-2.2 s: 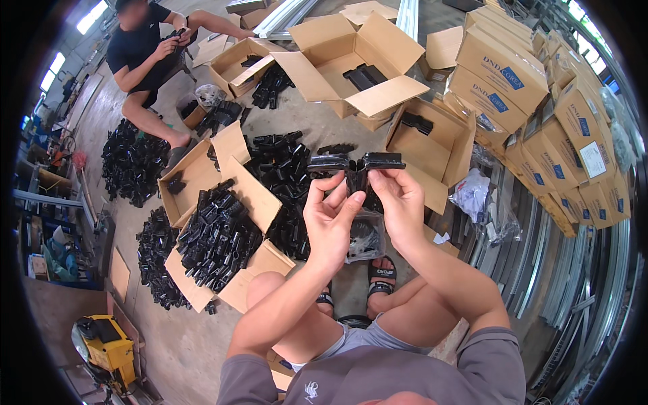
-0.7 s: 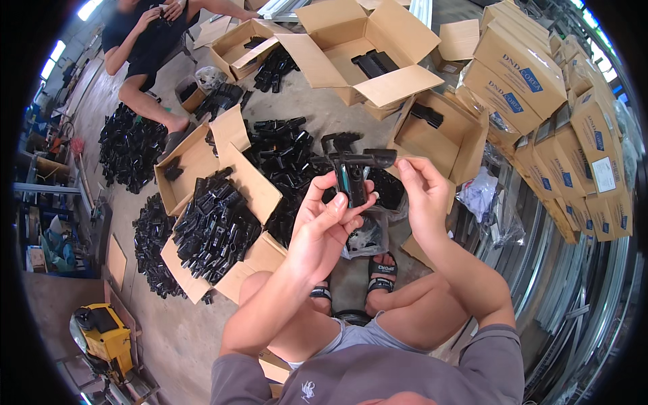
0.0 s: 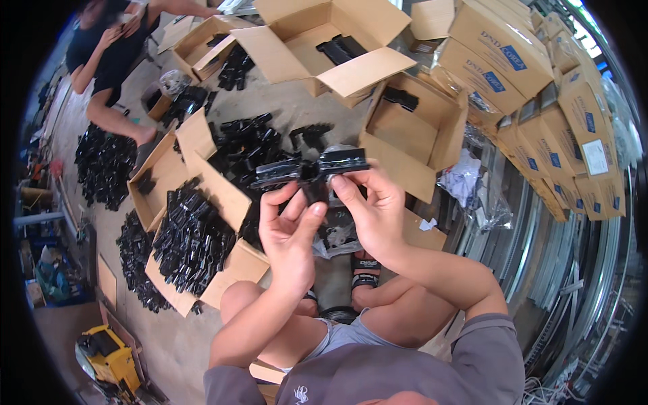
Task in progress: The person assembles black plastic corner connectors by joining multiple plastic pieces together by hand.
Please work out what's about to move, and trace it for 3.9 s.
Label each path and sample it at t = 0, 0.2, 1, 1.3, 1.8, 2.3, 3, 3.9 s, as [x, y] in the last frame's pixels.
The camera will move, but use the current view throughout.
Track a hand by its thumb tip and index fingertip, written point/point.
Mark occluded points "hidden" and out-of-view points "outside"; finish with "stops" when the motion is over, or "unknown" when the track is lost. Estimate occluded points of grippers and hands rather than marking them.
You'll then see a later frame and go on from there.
black plastic corner connector: [312, 172] [289, 165] [290, 170] [284, 170] [281, 183] [274, 177] [305, 224] [328, 225]
black plastic connector piece: [401, 98] [401, 98] [399, 106] [395, 131] [390, 130] [394, 130] stops
left hand: [320, 207]/[296, 188] [306, 195]/[284, 176] [298, 190]/[295, 173] [293, 191]/[279, 164] [293, 206]/[280, 169] [277, 183]/[278, 165] [333, 236]/[328, 204] [323, 244]/[286, 182]
right hand: [339, 180]/[339, 176] [371, 141]/[369, 139] [402, 117]/[406, 101] [402, 137]/[403, 122] [401, 131]/[400, 130] [412, 132]/[411, 126] [347, 233]/[339, 223] [363, 234]/[360, 212]

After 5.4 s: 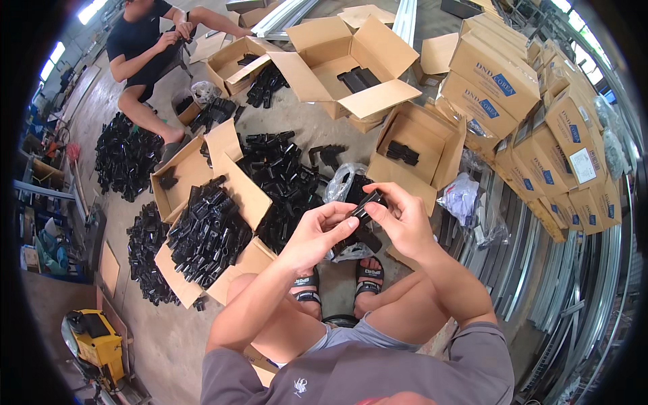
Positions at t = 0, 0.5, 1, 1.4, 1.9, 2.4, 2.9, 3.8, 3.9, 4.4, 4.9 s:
black plastic corner connector: [362, 215] [350, 212] [350, 217] [349, 215] [352, 215] [352, 217] [313, 187] [295, 184] [288, 174] hidden hidden
left hand: [355, 222]/[357, 212] [346, 224]/[344, 202] [345, 230]/[346, 209] [353, 226]/[350, 211] [354, 227]/[349, 206] [356, 229]/[350, 205] [317, 199]/[307, 176] [300, 191]/[289, 172] [289, 185]/[278, 170] [281, 188]/[274, 175] [302, 212]/[296, 198]
right hand: [368, 207]/[368, 193] [363, 211]/[361, 194] [365, 212]/[364, 196] [364, 208]/[363, 193] [365, 212]/[366, 192] [370, 219]/[367, 192] [375, 204]/[377, 205] [352, 190]/[351, 186] [328, 167]/[326, 164] [258, 124]/[257, 121] [209, 118]/[209, 107]

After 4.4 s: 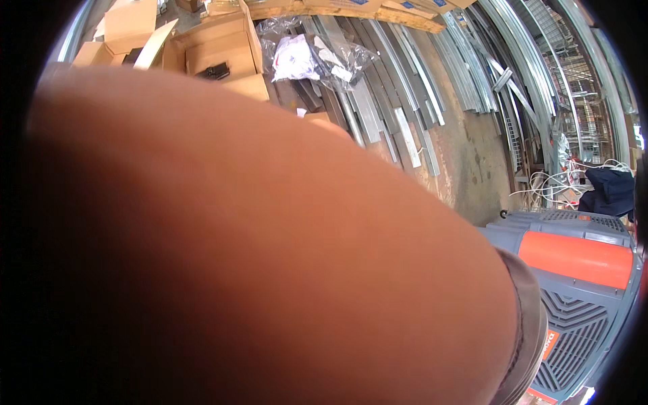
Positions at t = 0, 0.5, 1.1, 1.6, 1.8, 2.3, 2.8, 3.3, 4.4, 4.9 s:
black plastic corner connector: hidden hidden [147, 206] [157, 202] [159, 202] [162, 203] [148, 191] [159, 203] [98, 240] [110, 224]
left hand: [116, 225]/[108, 220] [142, 223]/[132, 218] [164, 207]/[143, 194] [170, 205]/[152, 189] [174, 205]/[154, 190] [176, 207]/[157, 193] [160, 200]/[140, 186] [141, 199]/[140, 191] [85, 244]/[87, 233] [99, 229]/[91, 222]
right hand: [72, 202]/[71, 200] [40, 253]/[36, 247] [147, 189]/[140, 187] [162, 188]/[155, 186] [164, 188]/[157, 185] [173, 191]/[161, 188] [163, 177]/[141, 167] [153, 147]/[143, 145] [200, 176]/[199, 176] [110, 199]/[106, 189]

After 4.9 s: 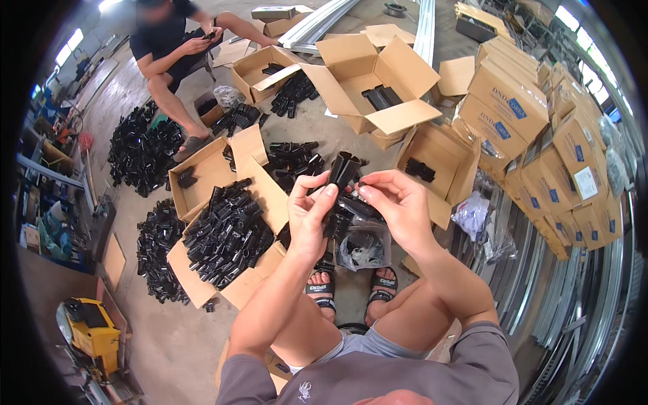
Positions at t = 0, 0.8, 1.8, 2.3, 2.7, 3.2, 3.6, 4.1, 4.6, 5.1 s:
black plastic corner connector: [342, 197] [365, 198] [348, 201] [366, 201] [369, 201] stops
left hand: [332, 188]/[327, 175] [359, 202]/[350, 188] [345, 202]/[337, 190] [363, 209]/[355, 196] stops
right hand: [365, 191]/[365, 180] [378, 199]/[374, 194] [360, 207]/[358, 199] [374, 207]/[371, 201] [376, 207]/[373, 201] stops

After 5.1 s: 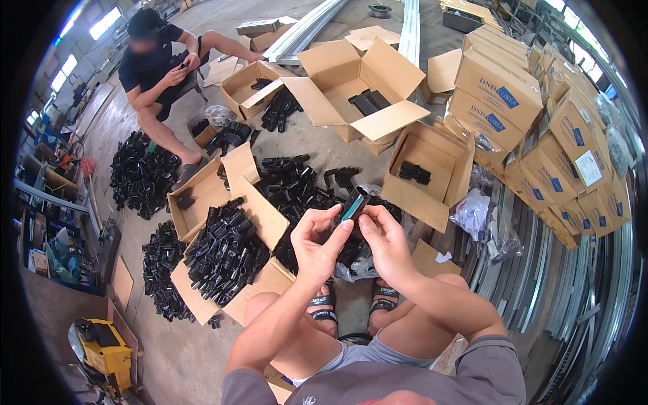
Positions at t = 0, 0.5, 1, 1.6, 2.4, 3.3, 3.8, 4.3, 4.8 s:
black plastic corner connector: [351, 215] [354, 219] [358, 223] [359, 211] [357, 205] [346, 201] [334, 203] [345, 204] [349, 196]
left hand: [346, 223]/[337, 211] [346, 218]/[346, 209] [357, 243]/[356, 230] [358, 237]/[363, 226] [361, 238]/[361, 218] [343, 228]/[338, 207] [322, 225]/[317, 203] [332, 226]/[327, 199] [336, 217]/[328, 193]
right hand: [359, 220]/[356, 212] [357, 221]/[359, 227] [367, 216]/[367, 217] [368, 212]/[371, 201] [366, 212]/[364, 208] [380, 198]/[370, 212] [383, 219]/[384, 218] [364, 215]/[375, 209] [384, 212]/[385, 211]

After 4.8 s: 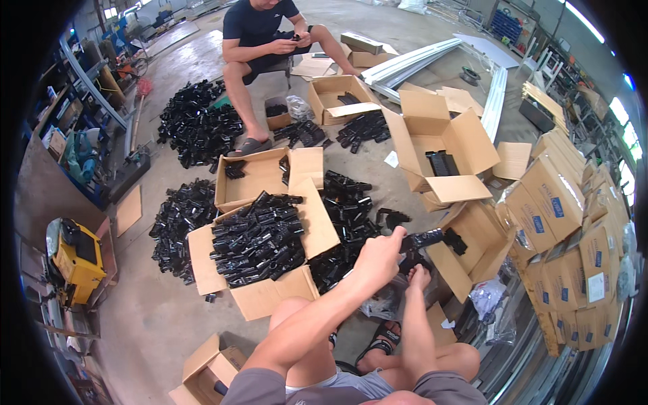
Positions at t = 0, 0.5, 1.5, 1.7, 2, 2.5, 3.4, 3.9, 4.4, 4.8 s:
black plastic corner connector: [417, 243] [412, 252] [404, 269] [407, 265] [407, 222] [405, 205] stops
left hand: [397, 256]/[401, 233] [397, 261]/[402, 237] [392, 269]/[397, 250] [396, 270]/[398, 248] [397, 238]/[388, 228] [393, 221]/[398, 224] [403, 224]/[400, 223] [401, 224]/[401, 222] [401, 228]/[399, 224] [403, 230]/[396, 222]
right hand: [417, 265]/[417, 264] [450, 268]/[448, 261] [409, 265]/[408, 261] [414, 266]/[414, 261] [416, 273]/[417, 273] [369, 303]/[371, 300] [374, 300]/[377, 298] [385, 289]/[386, 286] [433, 241]/[436, 230] [417, 227]/[420, 218]

